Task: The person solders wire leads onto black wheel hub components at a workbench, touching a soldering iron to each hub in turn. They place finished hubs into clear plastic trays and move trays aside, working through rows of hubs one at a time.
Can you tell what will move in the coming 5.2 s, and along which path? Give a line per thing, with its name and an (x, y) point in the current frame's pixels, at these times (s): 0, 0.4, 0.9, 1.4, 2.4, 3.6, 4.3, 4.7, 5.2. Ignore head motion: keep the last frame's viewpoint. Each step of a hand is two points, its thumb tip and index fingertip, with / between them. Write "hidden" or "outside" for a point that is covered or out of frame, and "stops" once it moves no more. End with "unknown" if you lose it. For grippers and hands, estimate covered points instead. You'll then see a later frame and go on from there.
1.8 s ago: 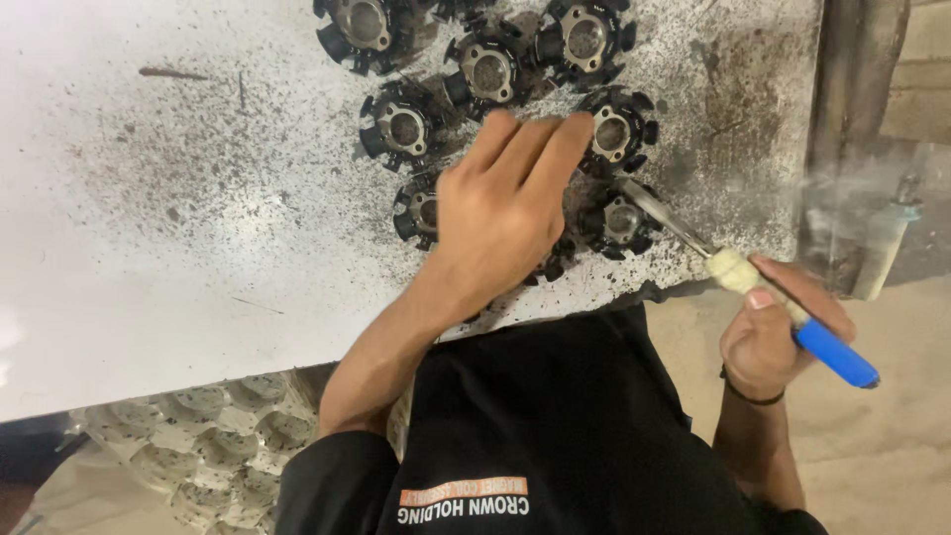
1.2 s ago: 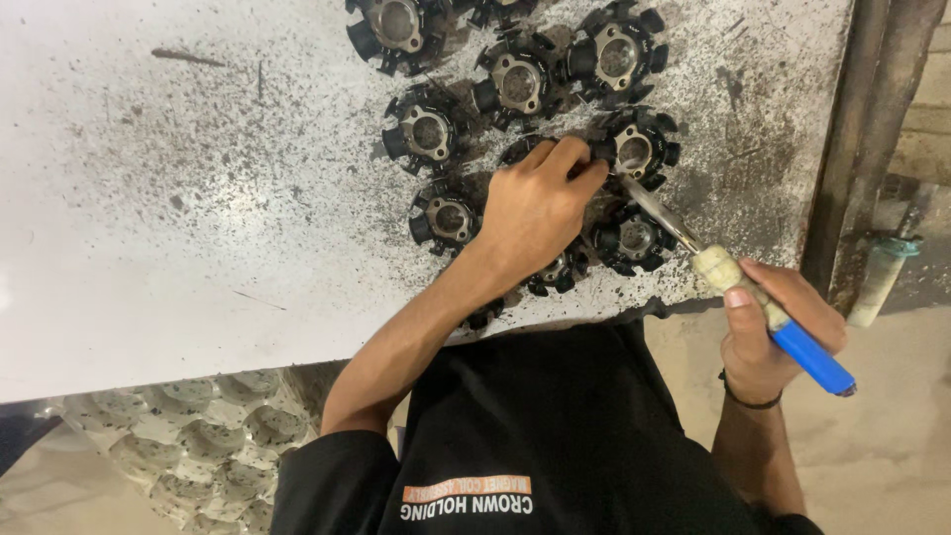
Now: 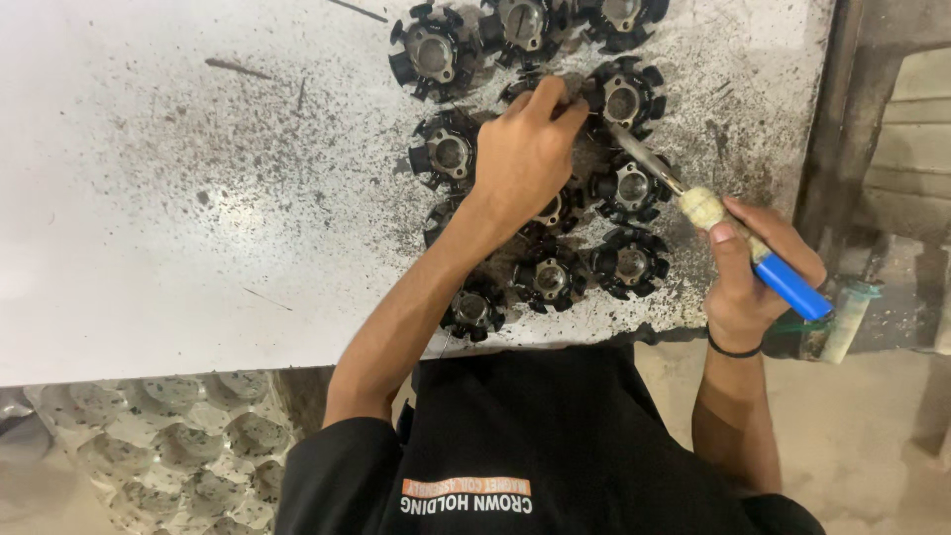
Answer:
soldering iron with blue and cream handle: (718, 221) (718, 219) (731, 207) (739, 132) (755, 63) (647, 63) (660, 212) (643, 206) (674, 246)
thin solder wire: (487, 309) (484, 297) (479, 281) (468, 282) (450, 284) (437, 297) hidden hidden hidden
left hand: (560, 129)/(580, 109) (578, 133)/(589, 125) (580, 118)/(590, 108) unknown
right hand: (726, 229)/(738, 213) (717, 218)/(735, 203) (736, 204)/(742, 192) (754, 140)/(767, 123) (768, 68)/(775, 49) (640, 68)/(647, 45) (667, 215)/(677, 197) (638, 207)/(654, 187) (685, 247)/(691, 228)

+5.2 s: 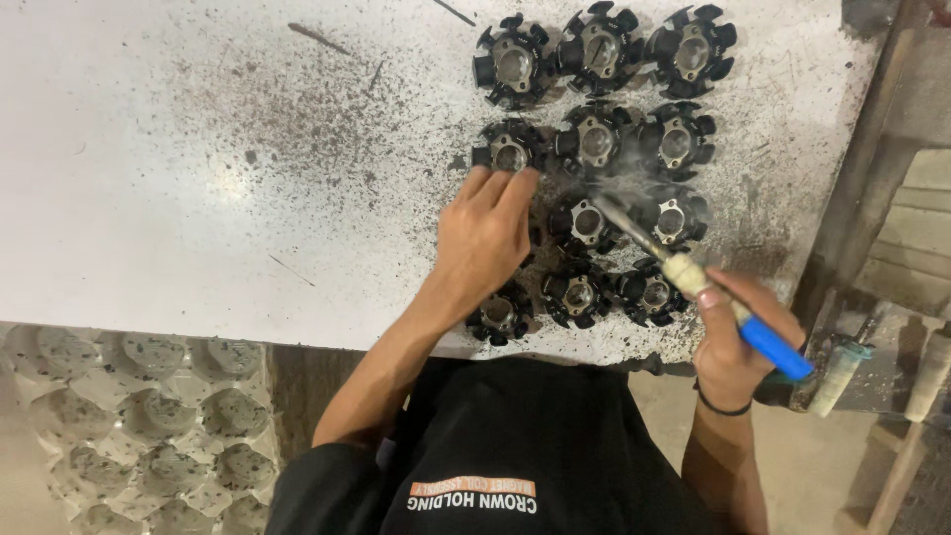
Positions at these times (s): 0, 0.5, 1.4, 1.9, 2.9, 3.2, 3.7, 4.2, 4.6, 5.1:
soldering iron with blue and cream handle: (697, 284) (669, 335) (664, 398) (656, 407) (608, 412) (598, 408) (586, 420) (617, 340) (599, 341) (613, 326)
thin solder wire: hidden hidden (416, 341) (416, 346) (370, 355) (364, 355) (370, 356) (365, 337) (376, 326) (360, 337)
left hand: (520, 200)/(533, 183) (534, 250)/(558, 232) (524, 323)/(546, 302) (527, 317)/(550, 301) (451, 336)/(473, 316) (463, 334)/(473, 323) (475, 343)/(485, 325) (446, 280)/(468, 257) (472, 266)/(484, 248) (447, 248)/(457, 237)
right hand: (708, 286)/(715, 269) (673, 341)/(687, 324) (672, 405)/(681, 388) (658, 412)/(669, 399) (612, 420)/(619, 396) (599, 413)/(608, 389) (586, 418)/(601, 401) (635, 361)/(644, 336) (604, 353)/(616, 326) (624, 331)/(631, 309)

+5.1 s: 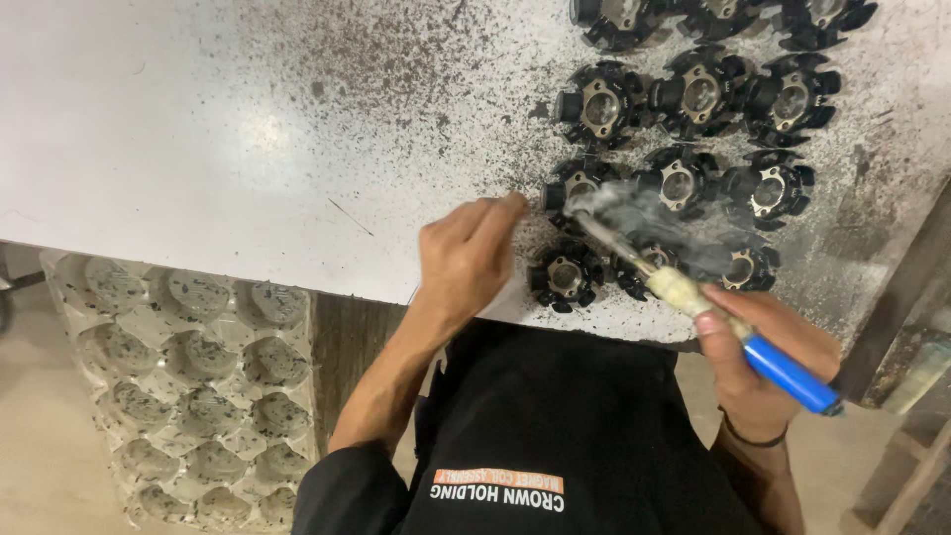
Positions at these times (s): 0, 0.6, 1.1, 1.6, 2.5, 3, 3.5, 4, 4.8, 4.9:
soldering iron with blue and cream handle: (691, 300) (692, 231) (680, 231) (665, 230) (733, 149) (730, 110) (741, 46) (831, 201) (892, 349) (898, 362)
thin solder wire: (415, 293) (436, 228) (438, 235) (441, 231) (393, 193) (439, 197) (446, 180) (425, 181) (268, 64) hidden
left hand: (511, 206)/(525, 195) (540, 139)/(562, 117) (552, 138)/(571, 122) (553, 148)/(575, 123) outside (574, 41)/(591, 20) (586, 31)/(596, 18) (527, 16)/outside unknown
right hand: (704, 306)/(713, 284) (709, 248)/(715, 227) (687, 242)/(703, 224) (670, 240)/(690, 223) (753, 170)/(764, 148) (746, 126)/(759, 105) (749, 45)/(764, 34) (871, 222)/(878, 200) (926, 453)/(924, 432) (931, 469)/(925, 443)

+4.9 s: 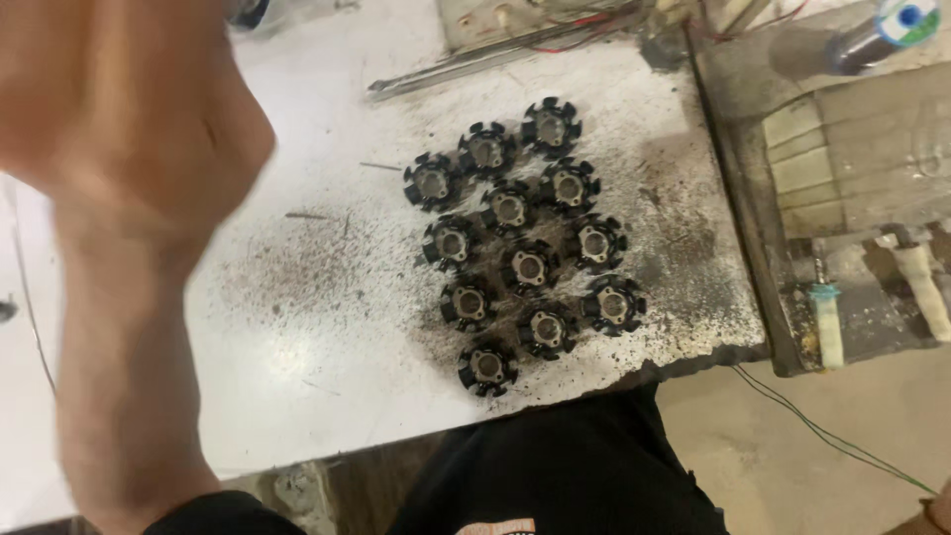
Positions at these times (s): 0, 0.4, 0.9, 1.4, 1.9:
soldering iron with blue and cream handle: (840, 321) (915, 354) (905, 289) hidden hidden
thin solder wire: (27, 305) (222, 351) (297, 368) (330, 376) (327, 327)
left hand: outside/(294, 11) (370, 229)/(378, 221) (410, 332)/(413, 310) (324, 447)/(329, 448) (343, 438)/(319, 409)
right hand: outside outside/(922, 360) (692, 274)/(680, 264) (334, 310)/(355, 310) (400, 272)/(385, 270)

